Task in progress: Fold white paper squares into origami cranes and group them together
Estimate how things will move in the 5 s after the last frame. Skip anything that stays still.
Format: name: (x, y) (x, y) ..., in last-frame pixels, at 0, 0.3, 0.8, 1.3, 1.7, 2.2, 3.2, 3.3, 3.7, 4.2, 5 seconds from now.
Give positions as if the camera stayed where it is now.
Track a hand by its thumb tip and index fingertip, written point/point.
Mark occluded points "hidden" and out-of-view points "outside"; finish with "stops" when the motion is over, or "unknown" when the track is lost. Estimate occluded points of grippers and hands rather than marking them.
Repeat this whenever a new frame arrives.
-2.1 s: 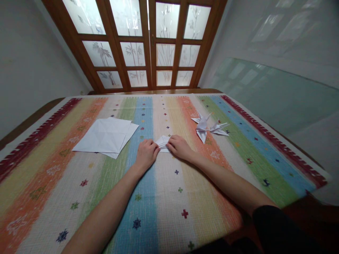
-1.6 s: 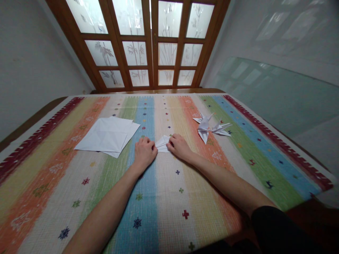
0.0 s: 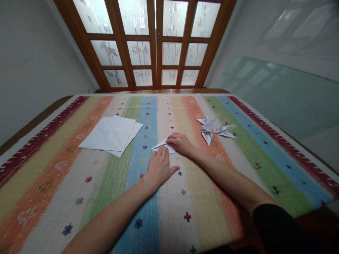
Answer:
left hand: (179, 165)/(167, 149) (179, 165)/(165, 149) (177, 166)/(164, 149) (177, 166)/(169, 148) (176, 164)/(170, 148) (161, 147)/(160, 139) (164, 152)/(162, 153) (164, 150)/(161, 153) (160, 148)/(156, 145) (155, 148)/(153, 138) (162, 149)/(163, 145)
right hand: (168, 143)/(165, 144) (168, 146)/(165, 146) (169, 146)/(164, 146) (180, 143)/(174, 143) (171, 143)/(167, 136) (173, 140)/(172, 140) (173, 151)/(174, 153) (173, 149)/(174, 151) (175, 150)/(176, 147) (175, 155)/(167, 153) (174, 151)/(175, 152)

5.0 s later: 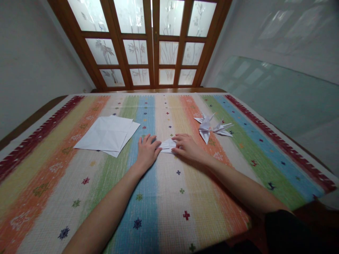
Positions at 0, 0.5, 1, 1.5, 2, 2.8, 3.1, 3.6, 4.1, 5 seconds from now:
partly folded white origami crane: (167, 145) (164, 147) (166, 149) (167, 149) (171, 148) (174, 154) (174, 157) (164, 143) (164, 145) (163, 142)
left hand: (160, 148)/(161, 145) (160, 148)/(159, 143) (158, 147)/(160, 148) (160, 152)/(160, 151) (175, 166)/(175, 151) (165, 152)/(166, 149) (165, 154)/(166, 150) (158, 141)/(145, 130) (162, 144)/(157, 140) (162, 145)/(158, 144)
right hand: (172, 150)/(174, 152) (167, 143)/(164, 141) (170, 145)/(168, 148) (174, 150)/(168, 149) (183, 151)/(174, 150) (173, 147)/(172, 149) (173, 154)/(169, 150) (166, 141)/(169, 140) (167, 142)/(168, 138) (165, 145)/(168, 143)

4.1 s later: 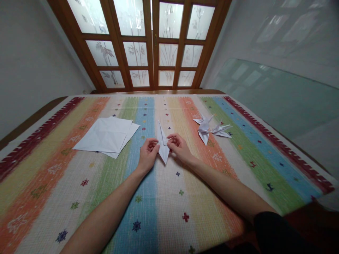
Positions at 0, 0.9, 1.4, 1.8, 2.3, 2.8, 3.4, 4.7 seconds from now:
partly folded white origami crane: (163, 146) (162, 143) (162, 138) (159, 139) (156, 141) (156, 143) (166, 153) (158, 143)
left hand: (161, 145)/(156, 141) (162, 146)/(158, 145) (161, 146)/(161, 149) (162, 147)/(165, 147) (161, 148)/(160, 145) (162, 148)/(163, 148) (170, 150)/(167, 156) (159, 143)/(156, 142)
right hand: (166, 143)/(168, 139) (164, 146)/(167, 144) (167, 146)/(167, 149) (164, 149)/(160, 146) (163, 153)/(161, 142) (165, 147)/(161, 146) (163, 146)/(163, 144) (163, 146)/(165, 151)

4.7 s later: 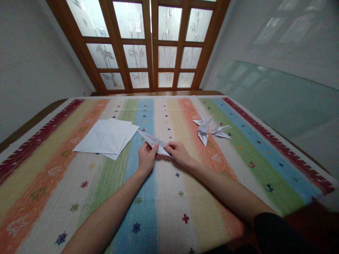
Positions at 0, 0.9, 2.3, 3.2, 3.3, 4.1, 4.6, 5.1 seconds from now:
partly folded white origami crane: (157, 145) (158, 141) (168, 151) (165, 148) stops
left hand: (159, 145)/(156, 143) (160, 145)/(160, 150) (165, 150)/(164, 146) (160, 149)/(162, 145) (161, 150)/(163, 145) (162, 147)/(162, 148) (163, 149)/(162, 149) (163, 149)/(162, 151)
right hand: (162, 147)/(165, 152) (165, 146)/(166, 143) (169, 142)/(171, 142) (169, 148)/(168, 143) (169, 150)/(168, 143) (164, 152)/(166, 146) (165, 151)/(168, 149) (165, 149)/(169, 151)

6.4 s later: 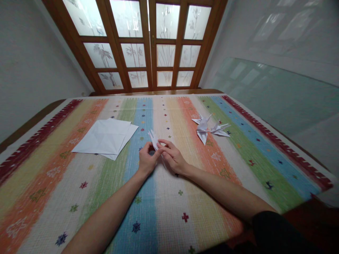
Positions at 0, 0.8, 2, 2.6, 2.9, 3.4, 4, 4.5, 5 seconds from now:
partly folded white origami crane: (156, 144) (161, 148) (162, 143) (163, 144) (163, 144) (164, 144) (162, 144) (161, 147) (163, 149)
left hand: (162, 148)/(158, 148) (156, 146)/(157, 148) (160, 147)/(154, 147) (166, 153)/(160, 150) (164, 151)/(161, 148) (166, 153)/(162, 150) (164, 150)/(163, 150) (163, 149)/(162, 150) (163, 152)/(162, 153)
right hand: (162, 154)/(155, 147) (162, 153)/(161, 149) (164, 147)/(165, 144) (161, 155)/(165, 150) (161, 154)/(164, 146) (161, 156)/(173, 130) (162, 154)/(165, 147) (164, 149)/(165, 150) (165, 150)/(167, 151)

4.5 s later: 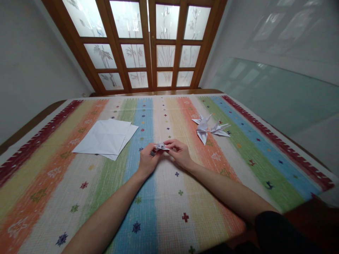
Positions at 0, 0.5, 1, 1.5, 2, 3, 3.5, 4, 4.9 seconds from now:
partly folded white origami crane: (162, 147) (163, 149) (161, 144) (164, 146) (164, 150) (162, 149) (164, 141) (164, 139) (160, 142)
left hand: (163, 149)/(162, 151) (163, 152)/(162, 153) (161, 150)/(156, 148) (162, 149)/(162, 152) (167, 154)/(161, 158) (161, 151)/(159, 158) (153, 143)/(153, 148) (151, 142)/(148, 145) (145, 140)/(140, 140)
right hand: (165, 149)/(165, 150) (165, 150)/(167, 151) (163, 151)/(165, 144) (163, 151)/(165, 149) (166, 152)/(166, 153) (164, 150)/(166, 154) (177, 136)/(178, 140) (178, 135)/(180, 137) (171, 141)/(173, 137)

